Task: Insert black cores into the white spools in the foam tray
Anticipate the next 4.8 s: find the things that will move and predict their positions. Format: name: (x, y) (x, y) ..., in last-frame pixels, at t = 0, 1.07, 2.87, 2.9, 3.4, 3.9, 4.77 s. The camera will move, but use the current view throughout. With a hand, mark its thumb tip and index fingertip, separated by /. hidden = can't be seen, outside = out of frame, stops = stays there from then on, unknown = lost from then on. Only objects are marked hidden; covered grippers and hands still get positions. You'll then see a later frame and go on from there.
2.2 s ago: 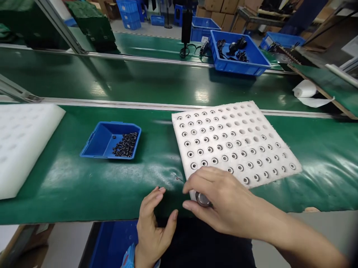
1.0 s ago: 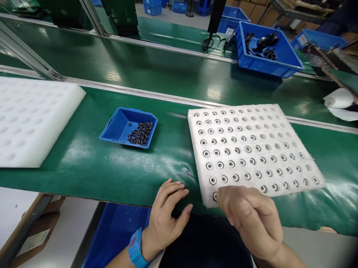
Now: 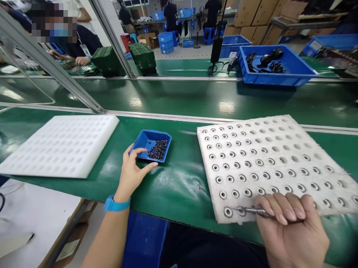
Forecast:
small blue bin of black cores: (152, 146) (230, 207) (174, 176) (174, 176) (182, 179) (182, 181) (200, 189)
metal insertion tool: (263, 212) (292, 223) hidden hidden hidden (253, 216) (288, 218)
left hand: (152, 160)/(142, 151) (206, 224)/(208, 224) (168, 193)/(161, 195) (168, 193)/(161, 195) (177, 198)/(168, 197) (176, 199)/(170, 199) (187, 206)/(182, 206)

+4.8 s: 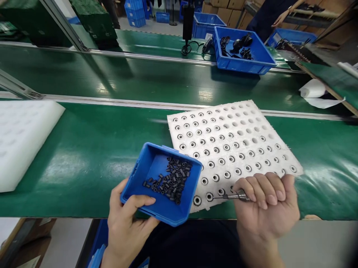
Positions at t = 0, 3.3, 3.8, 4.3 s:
small blue bin of black cores: (163, 183) hidden hidden (149, 183)
metal insertion tool: (244, 196) (234, 229) hidden hidden
right hand: (295, 174)/(282, 202) (218, 262)/(220, 256) (221, 178)/(235, 201) (227, 186)/(237, 211)

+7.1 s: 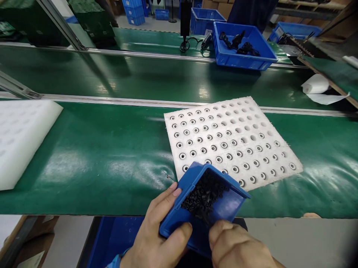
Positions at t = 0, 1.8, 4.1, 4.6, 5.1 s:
small blue bin of black cores: (202, 206) (115, 179) (172, 184) (149, 178) (130, 174)
metal insertion tool: hidden hidden (205, 213) (235, 196) hidden
left hand: (175, 221)/(190, 225) (118, 199)/(107, 201) (160, 199)/(161, 205) unknown
right hand: (200, 262)/outside (200, 185)/(189, 197) (212, 218)/(213, 221) (235, 198)/(243, 202) (217, 188)/(201, 195)

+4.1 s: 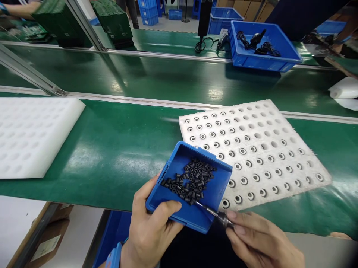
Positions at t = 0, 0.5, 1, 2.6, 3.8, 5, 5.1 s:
small blue bin of black cores: (190, 186) (166, 178) (147, 172) (158, 177) (189, 181) (207, 194) (200, 191)
metal insertion tool: (225, 220) (255, 205) hidden (232, 193) (260, 232) (254, 222) (261, 224)
right hand: (232, 226)/(236, 229) (255, 207)/(265, 212) (237, 195)/(221, 201) (230, 183)/(235, 200) (264, 234)/(276, 249) (263, 215)/(275, 228) (272, 215)/(283, 229)

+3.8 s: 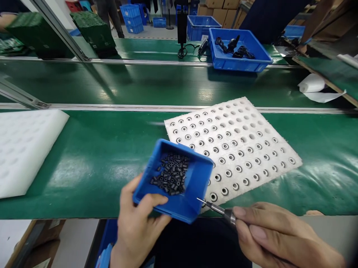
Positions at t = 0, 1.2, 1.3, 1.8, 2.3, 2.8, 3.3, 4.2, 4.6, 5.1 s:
small blue bin of black cores: (175, 180) (191, 191) (186, 189) (166, 180) (148, 172) (155, 173) (156, 173) (160, 172) stops
metal insertion tool: (232, 216) (233, 209) (239, 211) (250, 183) (245, 181) (240, 179) (235, 176) (227, 195) (233, 195) (229, 195)
left hand: (165, 200)/(164, 204) (177, 204)/(179, 210) (172, 202)/(173, 206) unknown
right hand: (236, 217)/(242, 227) (241, 202)/(249, 212) (248, 201)/(257, 212) (239, 175)/(246, 183) (222, 174)/(214, 187) (219, 174)/(224, 188) (226, 169)/(235, 179) (224, 192)/(226, 198) (235, 194)/(238, 201) (228, 195)/(230, 201)

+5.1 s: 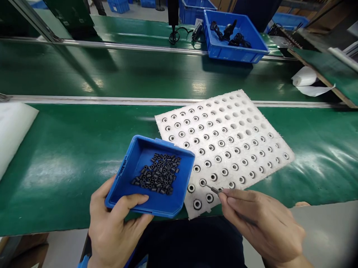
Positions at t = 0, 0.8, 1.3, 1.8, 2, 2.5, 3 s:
small blue bin of black cores: (152, 176) (154, 176) (154, 175) (171, 179) (180, 184) (184, 185) (184, 185)
metal insertion tool: (226, 197) (233, 188) (233, 191) (233, 205) (227, 206) (223, 212) (223, 213)
left hand: (144, 195)/(142, 197) (143, 195)/(144, 197) (144, 193)/(144, 195) (160, 198)/(160, 203) (166, 203)/(168, 205) (171, 205)/(173, 206) (169, 203)/(174, 207)
right hand: (225, 196)/(228, 206) (224, 178)/(233, 184) (229, 191)/(239, 190) (232, 208)/(246, 210) (225, 209)/(239, 215) (223, 215)/(231, 219) (223, 217)/(230, 220)

